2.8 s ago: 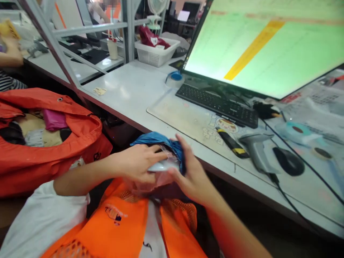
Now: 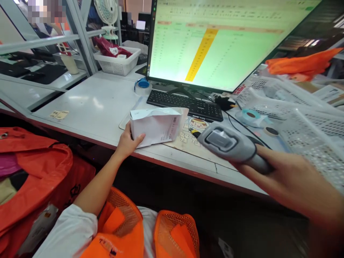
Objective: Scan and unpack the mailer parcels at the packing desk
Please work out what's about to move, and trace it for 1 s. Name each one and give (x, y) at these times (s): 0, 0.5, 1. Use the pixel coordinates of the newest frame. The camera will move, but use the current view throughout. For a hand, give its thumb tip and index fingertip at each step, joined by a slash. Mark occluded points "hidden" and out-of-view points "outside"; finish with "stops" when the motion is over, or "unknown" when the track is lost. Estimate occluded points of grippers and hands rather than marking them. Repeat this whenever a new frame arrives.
grey barcode scanner: (232, 146) (229, 128) hidden
right hand: (232, 163)/(237, 161) (225, 135)/(233, 133) (213, 117)/(214, 112)

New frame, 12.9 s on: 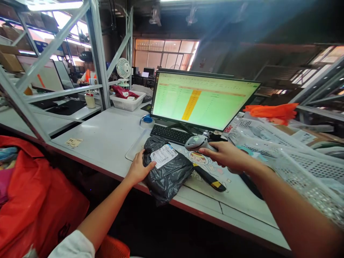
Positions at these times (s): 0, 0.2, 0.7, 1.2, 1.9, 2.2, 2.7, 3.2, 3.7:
grey barcode scanner: (199, 143) (218, 154) (220, 165) stops
black and yellow utility knife: (210, 178) (210, 178) (210, 178) (210, 178) (200, 169) (198, 152) (184, 163) (202, 175) (212, 180)
black plastic mailer: (167, 169) (166, 168) (162, 169) (163, 169) (168, 175) (168, 177) (168, 178) (172, 183) (171, 195)
left hand: (154, 162)/(145, 150) (154, 161)/(147, 152) (149, 159)/(147, 159) (149, 158)/(148, 160) (157, 189)/(163, 193) (153, 191)/(160, 193) (154, 186)/(161, 187) (168, 168)/(166, 162) (157, 207)/(147, 213)
right hand: (197, 149)/(209, 156) (213, 159)/(222, 166) (207, 144)/(205, 143) (196, 148)/(200, 147) (198, 171)/(197, 164) (200, 158)/(194, 151) (190, 165)/(182, 164) (199, 170)/(196, 163) (151, 156)/(153, 157)

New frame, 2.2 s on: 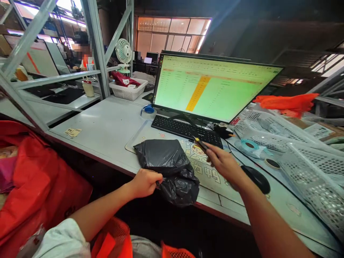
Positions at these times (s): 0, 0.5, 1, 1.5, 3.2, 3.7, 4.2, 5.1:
grey barcode scanner: (225, 159) (225, 159) (225, 159) (225, 159) (227, 166) (226, 160) (225, 154) (236, 165)
black and yellow utility knife: (202, 145) (187, 157) (205, 167) (214, 176) stops
black plastic mailer: (168, 169) (169, 170) (172, 176) (171, 187) hidden hidden hidden hidden
white product pouch: hidden hidden hidden (160, 165) (165, 152) stops
left hand: (152, 182)/(160, 184) (154, 178)/(161, 179) (168, 161)/(167, 154) (156, 200)/(146, 204) (155, 155)/(149, 145) (154, 153)/(151, 145) stops
right hand: (204, 151)/(198, 144) (193, 158)/(183, 157) (201, 163)/(198, 156) (151, 148)/(154, 149) (241, 174)/(250, 170) unknown

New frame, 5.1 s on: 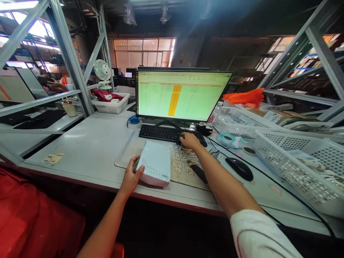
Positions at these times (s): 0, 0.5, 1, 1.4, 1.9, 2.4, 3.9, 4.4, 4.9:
grey barcode scanner: (214, 156) (214, 156) (214, 156) hidden hidden hidden hidden (208, 154) (218, 172)
white product pouch: (154, 162) (207, 183) hidden hidden hidden hidden hidden hidden hidden
pink plastic mailer: outside outside outside outside outside outside (167, 185) (166, 186) (133, 152)
left hand: (143, 165)/(140, 156) (139, 167)/(143, 163) (138, 173)/(139, 169) outside outside outside (169, 211)/(177, 209) (158, 205)/(155, 190) (133, 161)/(126, 156)
right hand: (177, 138)/(179, 136) (227, 181)/(226, 170) unknown

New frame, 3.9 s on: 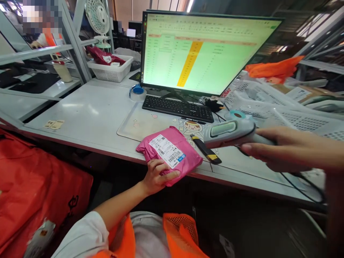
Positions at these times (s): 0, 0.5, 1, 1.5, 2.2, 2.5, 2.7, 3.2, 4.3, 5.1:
grey barcode scanner: hidden (221, 126) (225, 143) stops
black and yellow utility knife: (206, 150) (206, 150) (206, 150) (206, 150) (201, 144) (180, 125) (141, 114) (211, 162) (203, 143) (203, 143)
pink plastic mailer: (170, 154) (172, 154) (137, 122) (141, 124) (147, 130) (151, 132) (150, 137) (157, 139) (155, 149) (168, 168)
white product pouch: hidden hidden hidden hidden hidden hidden hidden hidden (161, 148) (160, 208)
left hand: (170, 175)/(178, 173) (161, 170)/(160, 156) (137, 130)/(130, 126) (138, 131)/(132, 127) (135, 129)/(135, 132) (135, 129)/(137, 137) (134, 130)/(136, 138) (140, 134)/(138, 136) (174, 180)/(164, 177) (147, 206)/(150, 168)

